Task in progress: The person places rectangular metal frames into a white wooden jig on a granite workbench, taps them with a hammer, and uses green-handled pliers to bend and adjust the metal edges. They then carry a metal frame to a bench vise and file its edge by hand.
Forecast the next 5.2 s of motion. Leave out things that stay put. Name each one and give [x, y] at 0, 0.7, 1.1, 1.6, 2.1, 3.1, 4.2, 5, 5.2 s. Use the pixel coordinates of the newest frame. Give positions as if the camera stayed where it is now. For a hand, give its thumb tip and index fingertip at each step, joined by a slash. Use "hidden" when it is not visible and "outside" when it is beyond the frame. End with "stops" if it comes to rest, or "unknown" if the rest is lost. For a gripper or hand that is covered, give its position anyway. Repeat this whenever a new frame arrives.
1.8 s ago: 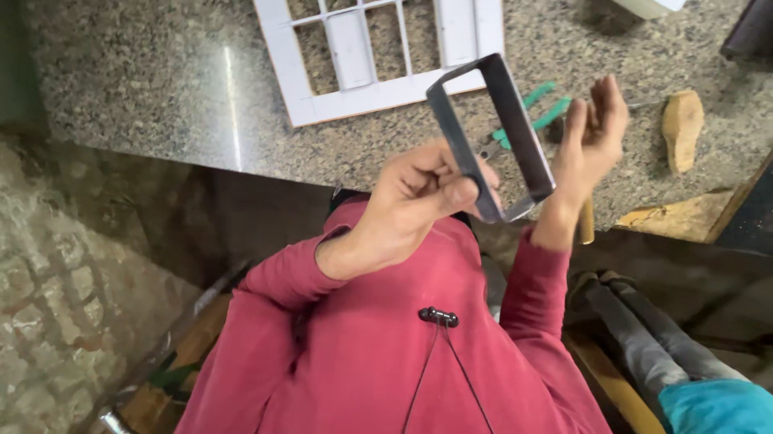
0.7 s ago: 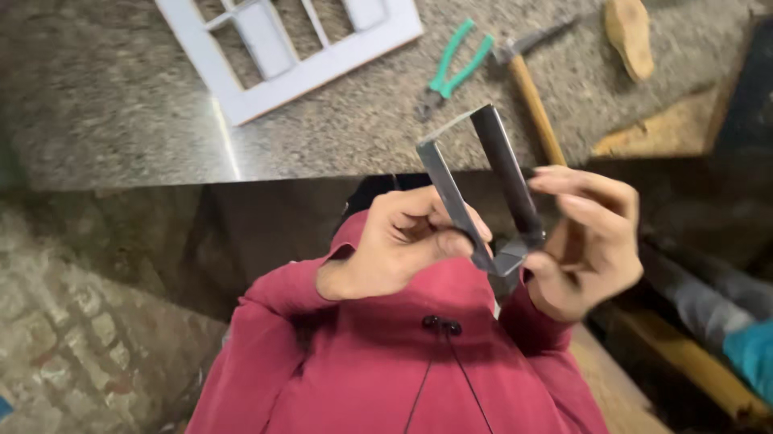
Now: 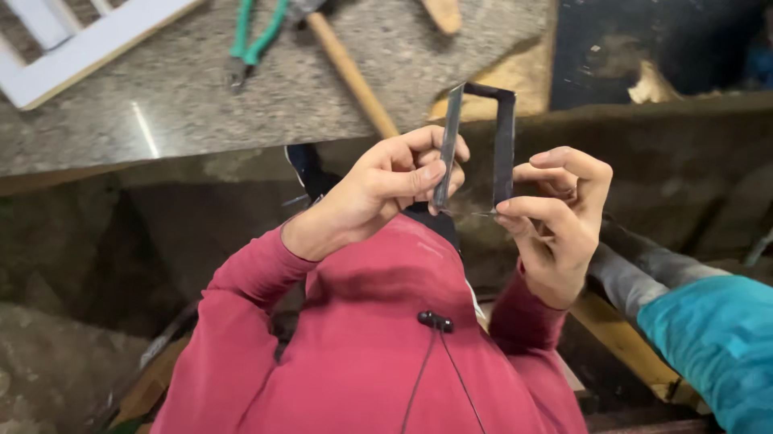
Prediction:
rectangular metal frame: [476, 151] [700, 162] [708, 103] outside outside outside [760, 107] outside outside
left hand: [439, 167]/[460, 154] [640, 164]/[720, 102] [682, 124]/[721, 90] outside outside outside outside outside outside
right hand: [489, 208]/[504, 207] [692, 161]/[736, 147] [753, 69]/outside outside outside outside outside outside outside

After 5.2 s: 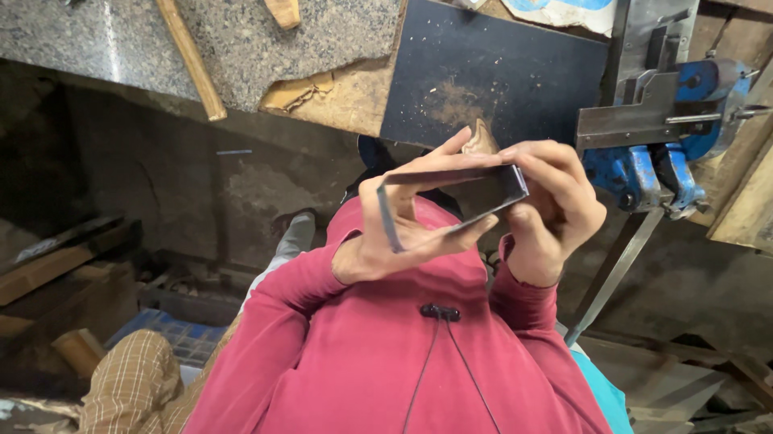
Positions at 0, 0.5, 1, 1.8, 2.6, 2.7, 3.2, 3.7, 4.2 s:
rectangular metal frame: [451, 203] [464, 207] [493, 187] [487, 203] [545, 159] [544, 156] [525, 158] [497, 161] [489, 157]
left hand: [485, 222]/[482, 161] [506, 225]/[502, 155] [504, 248]/[465, 139] [480, 200]/[488, 163] [517, 158]/[535, 137] [514, 156]/[534, 133] [505, 164]/[513, 137] [524, 207]/[498, 127] [490, 191]/[493, 122]
right hand: [508, 207]/[522, 161] [518, 200]/[523, 151] [544, 182]/[545, 147] [533, 189]/[562, 171] [558, 177]/[577, 167] [556, 177]/[574, 168] [525, 175]/[538, 164] [526, 172]/[518, 158] [536, 154]/[543, 118]

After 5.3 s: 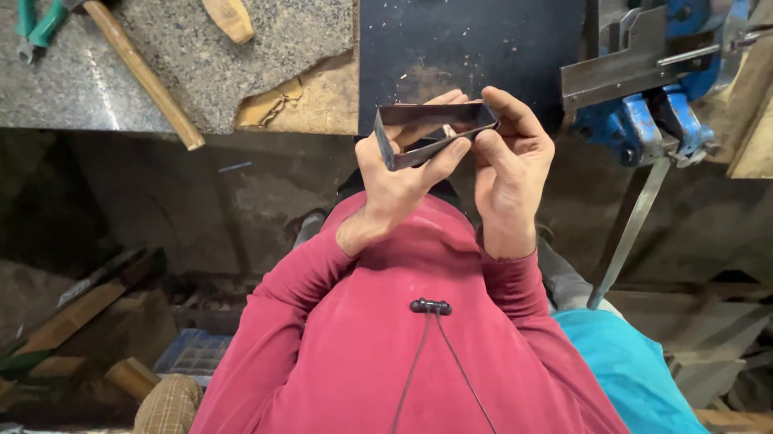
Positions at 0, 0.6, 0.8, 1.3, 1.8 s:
rectangular metal frame: [435, 133] [419, 123] [421, 134] [481, 138] [480, 171]
left hand: [462, 144]/[447, 103] [439, 140]/[402, 91] [440, 140]/[408, 107] [506, 128]/[475, 111] [495, 158]/[469, 155]
right hand: [478, 133]/[492, 92] [465, 128]/[475, 101] [463, 138]/[473, 113] [698, 108]/[708, 90] [750, 40]/[771, 9]

